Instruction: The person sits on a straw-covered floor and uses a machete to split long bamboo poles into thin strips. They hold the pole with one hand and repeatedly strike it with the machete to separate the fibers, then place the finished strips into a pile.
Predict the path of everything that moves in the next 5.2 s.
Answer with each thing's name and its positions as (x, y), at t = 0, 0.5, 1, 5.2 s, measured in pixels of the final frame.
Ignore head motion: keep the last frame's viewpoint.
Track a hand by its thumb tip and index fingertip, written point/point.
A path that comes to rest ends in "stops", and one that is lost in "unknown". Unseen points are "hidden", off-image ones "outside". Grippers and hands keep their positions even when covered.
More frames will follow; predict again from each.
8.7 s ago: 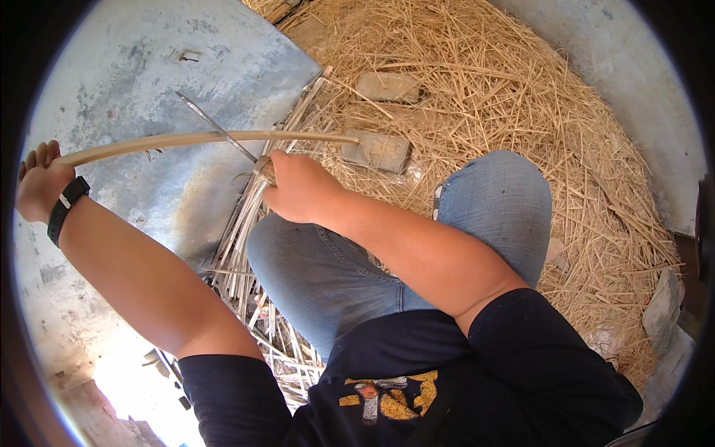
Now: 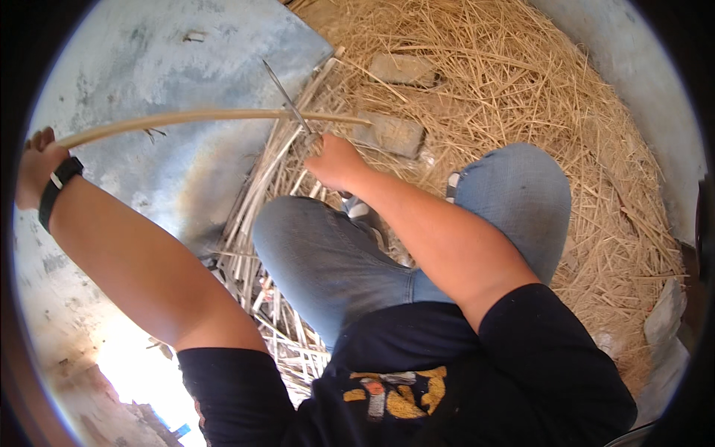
machete with wooden handle: (293, 106) (288, 107) (325, 125) (246, 108)
right hand: (311, 161)/(318, 151) (302, 164)/(311, 155) (322, 162)/(333, 154) (275, 160)/(278, 147)

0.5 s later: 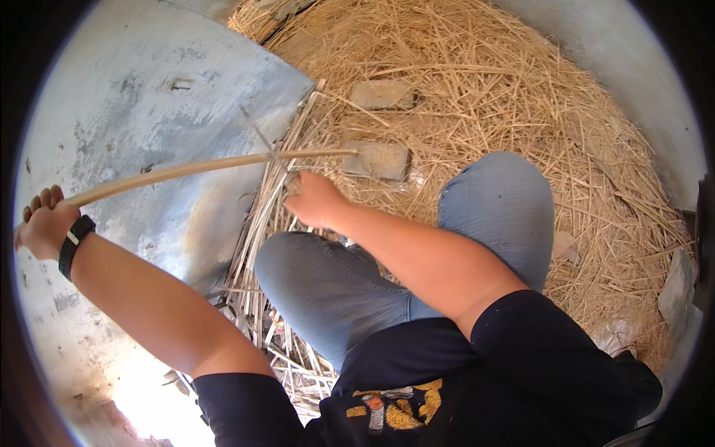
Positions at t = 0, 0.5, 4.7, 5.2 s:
machete with wooden handle: (271, 152) (309, 164) (233, 156) (296, 169)
right hand: (291, 205)/(299, 195) (311, 200)/(321, 191) (266, 203)/(268, 190) (305, 202)/(311, 189)

